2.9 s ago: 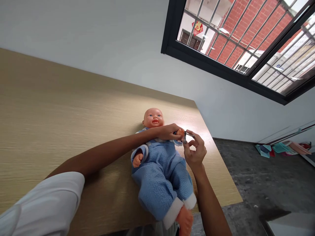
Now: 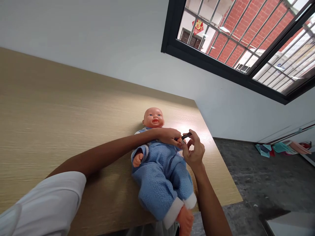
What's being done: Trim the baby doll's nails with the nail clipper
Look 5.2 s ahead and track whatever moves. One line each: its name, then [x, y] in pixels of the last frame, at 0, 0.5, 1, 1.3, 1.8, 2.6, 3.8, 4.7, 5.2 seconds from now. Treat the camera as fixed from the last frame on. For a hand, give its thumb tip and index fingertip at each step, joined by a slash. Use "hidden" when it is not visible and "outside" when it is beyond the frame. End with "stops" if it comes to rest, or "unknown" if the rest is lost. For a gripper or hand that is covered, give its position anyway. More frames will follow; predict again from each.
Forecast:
metal nail clipper: [187, 136] [192, 135] [190, 136] [189, 136] [195, 138] [190, 138] [194, 139] [191, 136] [191, 137]
right hand: [183, 141]/[189, 130] [188, 139]/[196, 129] [185, 140]/[193, 130] [185, 140]/[191, 132] [190, 140]/[199, 132] [185, 141]/[194, 133] [186, 141]/[198, 135] [186, 140]/[195, 132] [185, 141]/[195, 133]

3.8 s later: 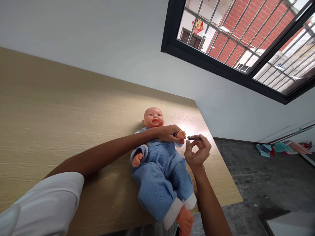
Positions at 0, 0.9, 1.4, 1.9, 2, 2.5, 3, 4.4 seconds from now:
metal nail clipper: [194, 138] [191, 136] [191, 136] [183, 140] [182, 140] [177, 142] [175, 140] [187, 136]
left hand: [185, 143]/[176, 140] [185, 144]/[176, 140] [185, 144]/[176, 139] [182, 142]/[179, 143] [181, 142]/[179, 143] [180, 141]/[175, 139] [177, 140]/[176, 141] [183, 144]/[175, 138]
right hand: [187, 141]/[198, 135] [186, 140]/[195, 132] [185, 141]/[195, 132] [181, 143]/[185, 135] [180, 143]/[184, 135] [179, 142]/[179, 136] [178, 141]/[176, 133] [185, 141]/[189, 134]

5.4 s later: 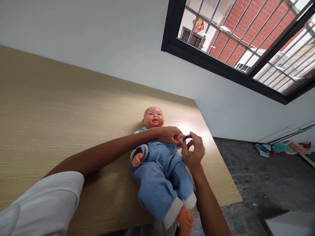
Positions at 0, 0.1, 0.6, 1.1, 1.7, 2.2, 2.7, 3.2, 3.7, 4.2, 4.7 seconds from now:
right hand: [185, 140]/[190, 132] [187, 139]/[195, 132] [185, 140]/[190, 132] [185, 140]/[185, 132] [188, 140]/[197, 131] [186, 139]/[193, 129] [185, 139]/[188, 131] [183, 140]/[185, 131] [182, 141]/[183, 132] [180, 142]/[186, 131] [180, 142]/[186, 131]

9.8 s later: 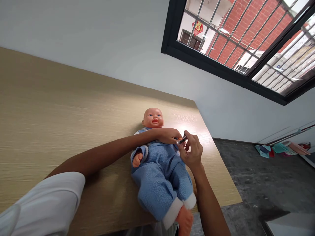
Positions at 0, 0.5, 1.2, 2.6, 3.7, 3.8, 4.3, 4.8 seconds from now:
metal nail clipper: [183, 139] [184, 139] [185, 138] [188, 136] [188, 137] [188, 137] [198, 136] [195, 137]
right hand: [181, 143]/[184, 132] [181, 142]/[186, 131] [182, 142]/[186, 131] [184, 139]/[190, 130] [184, 140]/[190, 130] [184, 140]/[190, 130] [194, 140]/[204, 130] [190, 139]/[199, 130]

